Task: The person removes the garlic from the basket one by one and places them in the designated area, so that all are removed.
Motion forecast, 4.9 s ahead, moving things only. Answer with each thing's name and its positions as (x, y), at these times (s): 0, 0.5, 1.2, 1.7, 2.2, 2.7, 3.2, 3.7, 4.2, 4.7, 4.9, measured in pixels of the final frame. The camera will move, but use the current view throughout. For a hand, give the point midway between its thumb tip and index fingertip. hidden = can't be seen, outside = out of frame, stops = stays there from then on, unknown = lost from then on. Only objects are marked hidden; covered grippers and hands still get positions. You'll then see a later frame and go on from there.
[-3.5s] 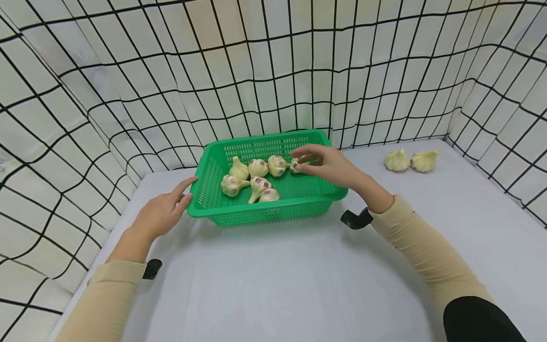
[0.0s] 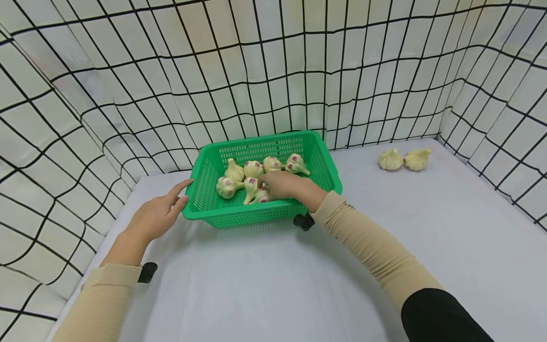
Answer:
purple-marked garlic bulb: (262, 196) (266, 194) (285, 179) (290, 175) (298, 171) (310, 164) (325, 154) (348, 148) (367, 148) (387, 143) (394, 143)
right hand: (250, 196) (253, 194) (272, 181) (278, 179) (289, 174) (302, 166) (318, 154) (341, 149) (357, 148) (377, 142) (383, 143)

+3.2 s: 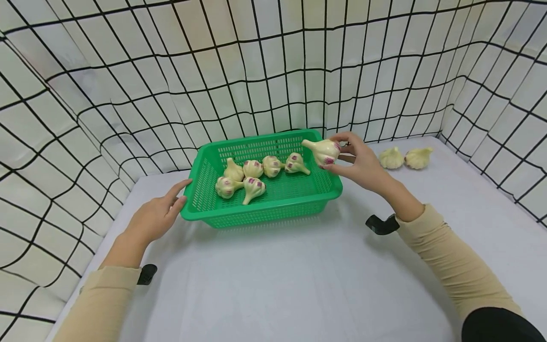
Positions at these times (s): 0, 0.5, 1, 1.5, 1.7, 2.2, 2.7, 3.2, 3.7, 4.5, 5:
purple-marked garlic bulb: (325, 153) (348, 147) (367, 147) (388, 142) (395, 142) (407, 143) (422, 143) (437, 141) (451, 142) (459, 145) (456, 147)
right hand: (318, 154) (341, 148) (357, 147) (378, 141) (384, 142) (395, 144) (412, 143) (426, 141) (439, 141) (444, 145) (443, 147)

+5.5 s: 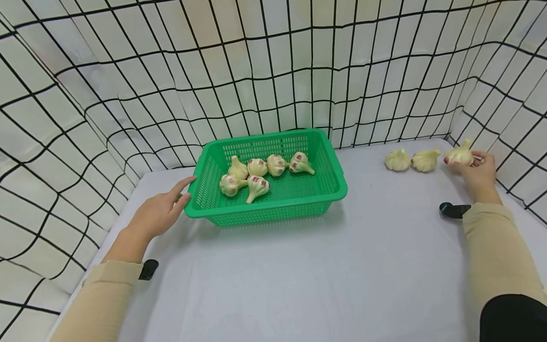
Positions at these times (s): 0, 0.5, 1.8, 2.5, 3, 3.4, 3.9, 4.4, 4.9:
right hand: (446, 154) (442, 158) (451, 158) (456, 135) (435, 125) (404, 122) (360, 121) (327, 132) (304, 143)

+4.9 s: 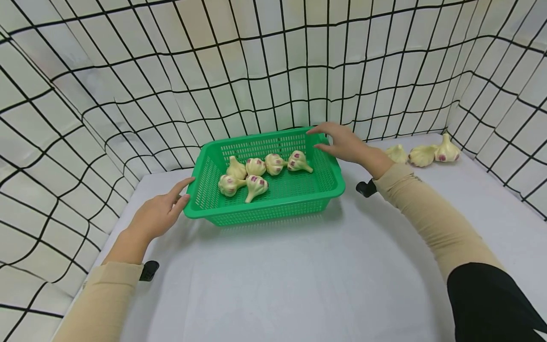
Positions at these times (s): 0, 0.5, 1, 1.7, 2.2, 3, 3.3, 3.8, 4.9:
purple-marked garlic bulb: (297, 161) (297, 161) (297, 161) (300, 167) (302, 170) (301, 175) (299, 174) (299, 167) (326, 160)
right hand: (301, 142) (292, 147) (288, 159) (287, 163) (288, 173) (289, 179) (288, 177) (287, 170) (314, 161)

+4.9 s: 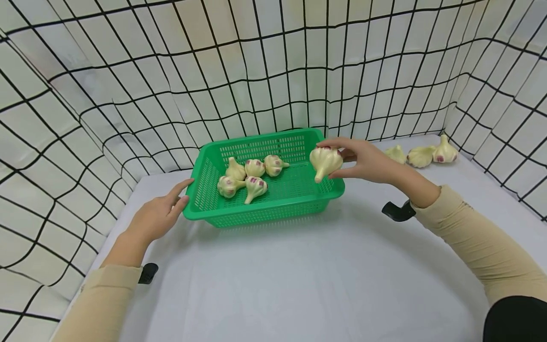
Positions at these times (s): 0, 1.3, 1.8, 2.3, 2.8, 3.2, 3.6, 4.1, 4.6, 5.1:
purple-marked garlic bulb: (326, 161) (383, 173) (399, 177) (405, 178) stops
right hand: (314, 162) (369, 172) (387, 175) (394, 175) (396, 175) (398, 176) (398, 174) (405, 172) (402, 158) (371, 150)

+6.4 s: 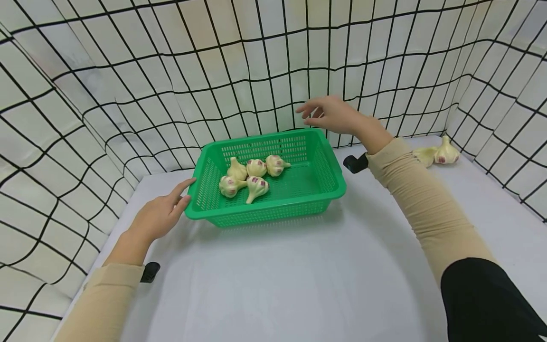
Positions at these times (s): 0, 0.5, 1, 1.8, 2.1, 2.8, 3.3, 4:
purple-marked garlic bulb: (275, 165) (275, 165) (275, 165) (279, 168) (281, 170) (283, 165) (287, 158) (295, 157)
right hand: (290, 118) (268, 130) (259, 153) (268, 167) (270, 170) (272, 163) (276, 157) (284, 157)

